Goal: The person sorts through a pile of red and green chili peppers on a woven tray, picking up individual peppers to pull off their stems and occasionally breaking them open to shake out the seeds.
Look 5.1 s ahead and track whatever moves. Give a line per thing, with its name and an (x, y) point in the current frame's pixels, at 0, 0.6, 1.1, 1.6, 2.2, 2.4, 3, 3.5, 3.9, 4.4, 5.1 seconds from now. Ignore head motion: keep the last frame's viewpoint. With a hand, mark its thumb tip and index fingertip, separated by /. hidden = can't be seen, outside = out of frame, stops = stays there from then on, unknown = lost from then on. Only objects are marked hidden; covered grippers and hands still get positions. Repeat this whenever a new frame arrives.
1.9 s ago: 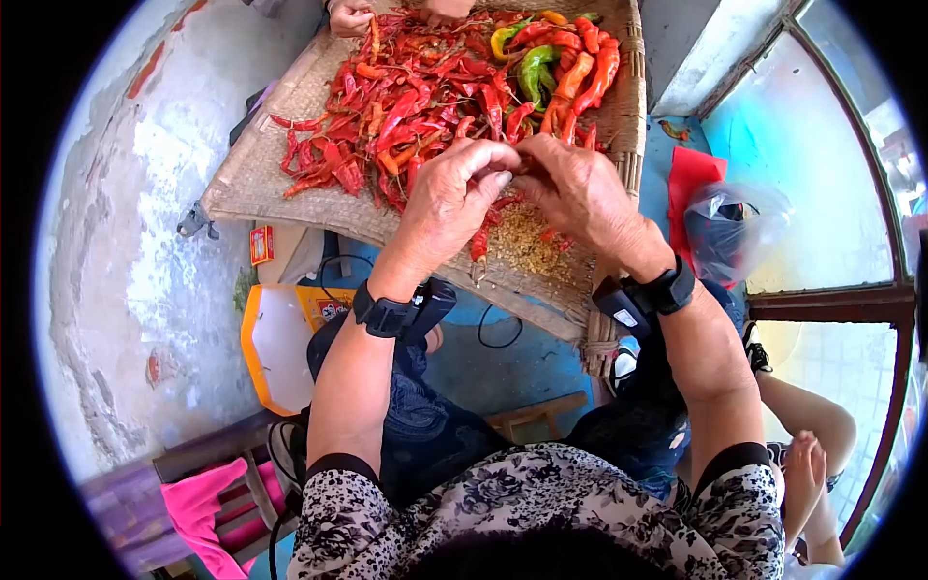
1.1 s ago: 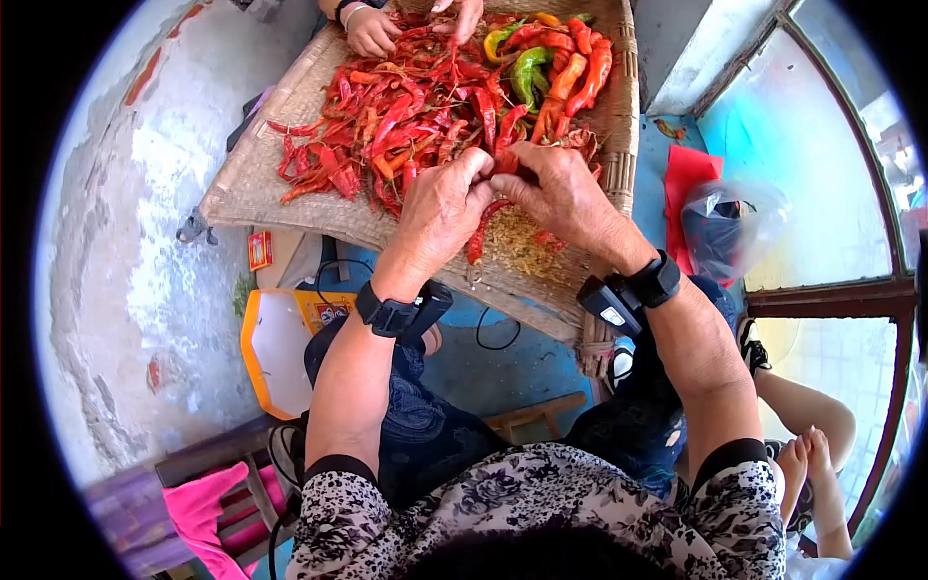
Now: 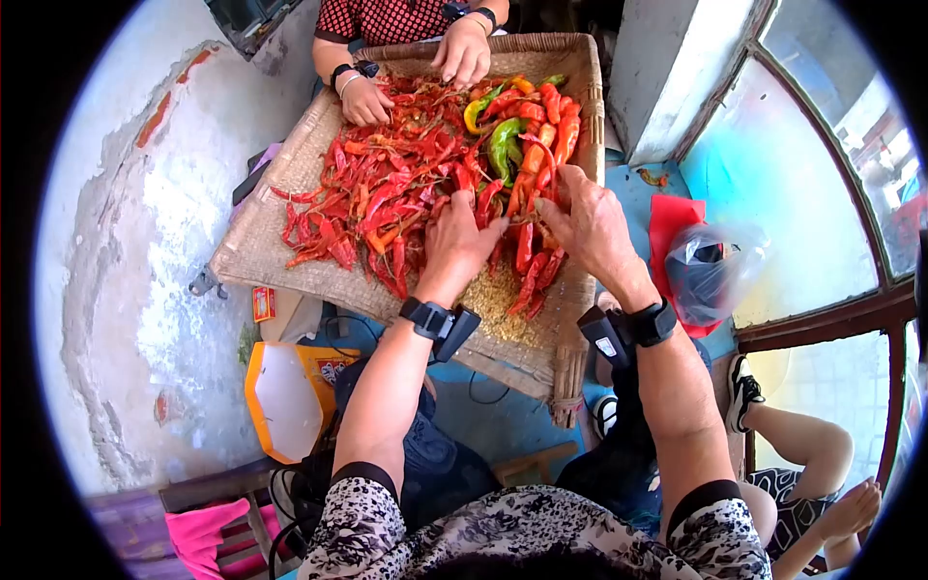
bunch of red and orange chilies: (486, 203) (463, 207) (410, 216) (482, 235) (464, 243) (497, 268) (487, 272) (508, 277) hidden hidden hidden
left hand: (497, 215)/(466, 192) (476, 214)/(465, 186) (419, 197)/(422, 187) (476, 214)/(494, 224) (464, 224)/(484, 224) (511, 250)/(523, 256) (500, 263)/(510, 275) (519, 278)/(528, 292) (462, 276)/(469, 256) (470, 255)/(472, 246) (458, 252)/(454, 219)
right hand: (540, 202)/(561, 171) (523, 214)/(525, 196) (487, 263)/(490, 247) (505, 201)/(493, 230) (532, 249)/(546, 235) (506, 237)/(521, 239) (541, 202)/(549, 205) (504, 255)/(522, 246) (532, 239)/(540, 207) (495, 276)/(510, 260) (538, 211)/(548, 187)

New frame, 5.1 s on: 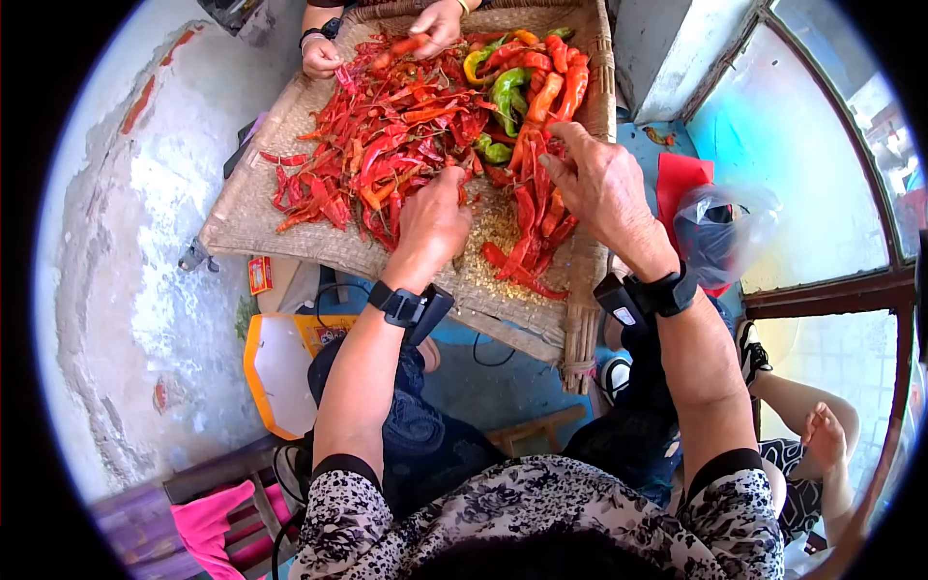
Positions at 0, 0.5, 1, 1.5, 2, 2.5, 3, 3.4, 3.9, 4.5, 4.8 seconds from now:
small red chili: (464, 188) (480, 173) hidden hidden hidden hidden hidden hidden hidden hidden hidden
dried red chili: hidden hidden hidden hidden (479, 197) (469, 191) (470, 180) (472, 226) (454, 221) (454, 221) hidden
long glossy red chili: hidden hidden hidden hidden hidden hidden hidden hidden (394, 225) (420, 208) (463, 204)
left hand: (461, 205)/(456, 171) (475, 197)/(471, 181) (447, 204)/(446, 193) (446, 228)/(445, 223) (460, 208)/(475, 182) (445, 185)/(456, 172) (453, 187)/(461, 156) (465, 184)/(467, 173) (391, 169)/(379, 162) (422, 188)/(408, 160) (466, 208)/(457, 179)
right hand: (548, 157)/(559, 132) (482, 190)/(488, 184) (539, 209)/(542, 191) (512, 214)/(510, 202) (519, 187)/(518, 173) (522, 196)/(521, 173) (491, 197)/(487, 153) (497, 227)/(502, 197) (554, 181)/(553, 144) (494, 191)/(492, 176) (459, 205)/(461, 198)

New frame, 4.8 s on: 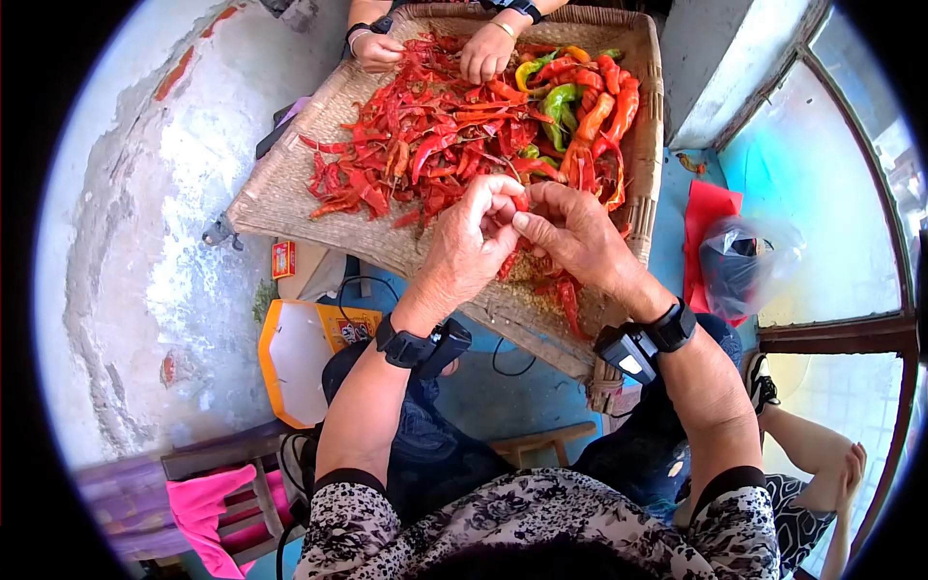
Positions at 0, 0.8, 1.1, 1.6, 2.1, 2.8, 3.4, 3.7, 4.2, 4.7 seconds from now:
long glossy red chili: (516, 215) (590, 206) (628, 206) (607, 210) (600, 238) hidden hidden hidden hidden hidden
orange-red chili: hidden (499, 160) (591, 216) hidden hidden hidden hidden hidden hidden hidden
slender orange chili: hidden hidden hidden hidden (517, 232) (543, 184) hidden hidden hidden hidden
wrinkled orange-red chili: hidden hidden hidden hidden (514, 198) (504, 245) (521, 224) (507, 218) (524, 185) (594, 167)
left hand: (519, 219)/(514, 189) (484, 203)/(479, 165) (549, 261)/(562, 223) (504, 219)/(511, 193) (493, 231)/(501, 209) (508, 216)/(497, 213) (521, 209)/(511, 215) (507, 203)/(498, 168) (513, 185)/(518, 173) (512, 200)/(509, 172)
right hand: (514, 215)/(514, 208) (596, 149)/(591, 158) (632, 151)/(624, 158) (623, 154)/(623, 165) (585, 181)/(590, 162) (538, 183)/(546, 196) (552, 214)/(546, 174) (581, 182)/(581, 166) (534, 203)/(542, 177) (614, 162)/(616, 140)

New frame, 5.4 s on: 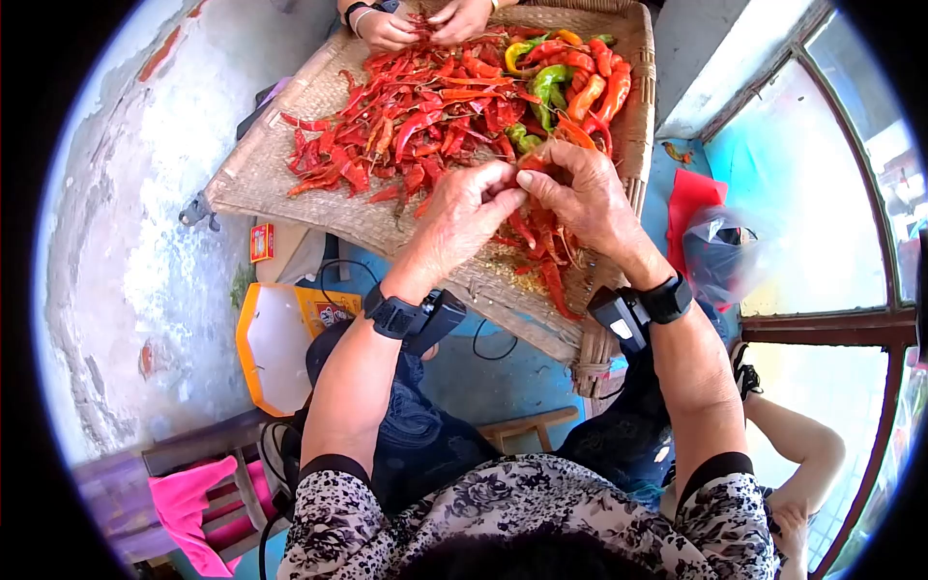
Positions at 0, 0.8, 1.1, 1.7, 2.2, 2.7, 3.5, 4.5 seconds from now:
thin orange chili: (531, 164) (587, 147) hidden hidden hidden hidden hidden hidden
flat red chili: hidden hidden hidden hidden (477, 184) (526, 166) hidden hidden
left hand: (520, 193)/(516, 182) (483, 196)/(487, 179) (463, 146)/(458, 140) (467, 192)/(474, 180) (451, 182)/(451, 173) (478, 168)/(477, 164) (478, 184)/(490, 168) (488, 230)/(490, 215)
right hand: (523, 173)/(531, 161) (602, 162)/(607, 136) (571, 160)/(576, 135) (583, 148)/(594, 114) (560, 156)/(561, 137) (543, 157)/(555, 158) (569, 125)/(574, 150) (534, 167)/(545, 156)

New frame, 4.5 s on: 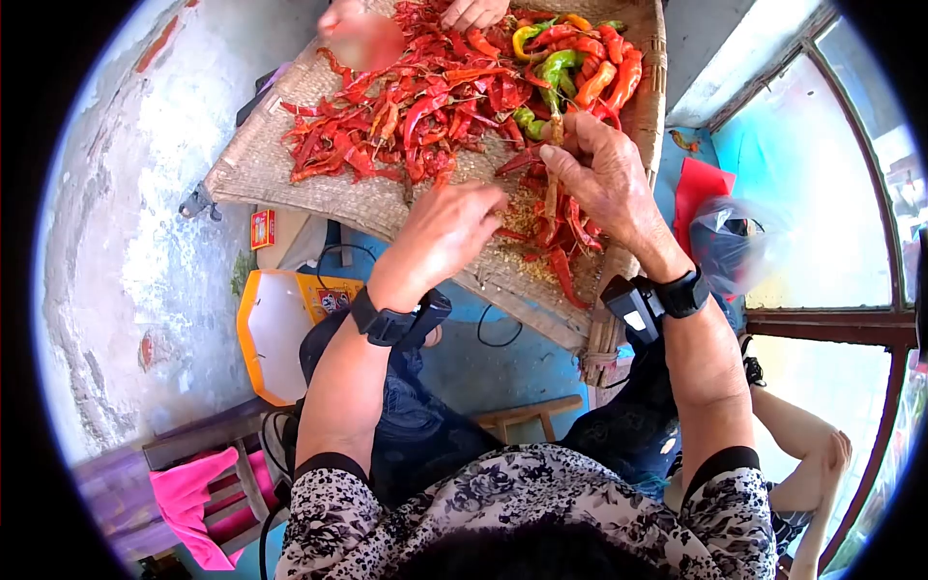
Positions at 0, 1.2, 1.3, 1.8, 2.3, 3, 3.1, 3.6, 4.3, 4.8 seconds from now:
withered tan chili: (552, 177) (504, 257) stops
long thin red chili: hidden hidden hidden hidden hidden hidden hidden (497, 108) (574, 101) hidden
dried orange-brown chili: hidden hidden hidden hidden hidden hidden hidden (463, 138) (517, 127) hidden
left hand: (496, 215)/(499, 199) (479, 172)/(474, 159) (476, 175)/(471, 162) (490, 192)/(499, 179) (473, 117)/(506, 75) (470, 174)/(495, 150) (477, 159)/(489, 139) (461, 120)/(465, 106) (468, 114)/(469, 105) (463, 149)/(459, 130)
right hand: (546, 151)/(557, 140) (539, 185)/(542, 185) (544, 180)/(545, 167) (549, 205)/(539, 170) (558, 226)/(546, 192) (572, 201)/(565, 182) (566, 190)/(563, 173) (530, 138)/(526, 114) (572, 87)/(569, 94) (610, 110)/(631, 72)

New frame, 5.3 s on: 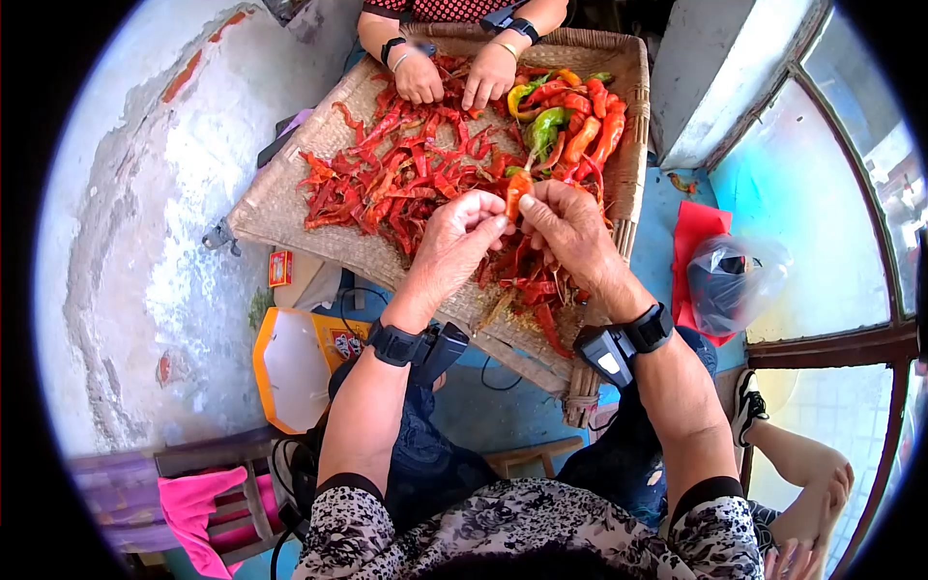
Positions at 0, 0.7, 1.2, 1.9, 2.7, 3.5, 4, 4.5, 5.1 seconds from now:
bright orange chili: (518, 193) (570, 213) hidden hidden hidden hidden hidden hidden hidden
handful of red chilies: hidden hidden (430, 164) (432, 184) (444, 188) (419, 173) (504, 204) hidden hidden
left hand: (503, 212)/(508, 209) (498, 195)/(495, 152) (451, 176)/(445, 159) (459, 193)/(470, 172) (472, 185)/(479, 165) (450, 168)/(456, 150) (514, 219)/(517, 222) (460, 244)/(452, 227) (480, 214)/(481, 213)
right hand: (520, 199)/(517, 209) (582, 191)/(593, 180) (553, 192)/(556, 180) (520, 181)/(534, 188) (510, 201)/(514, 192) (499, 227)/(503, 206) (509, 222)/(521, 196) (565, 177)/(579, 151) (484, 228)/(486, 196)

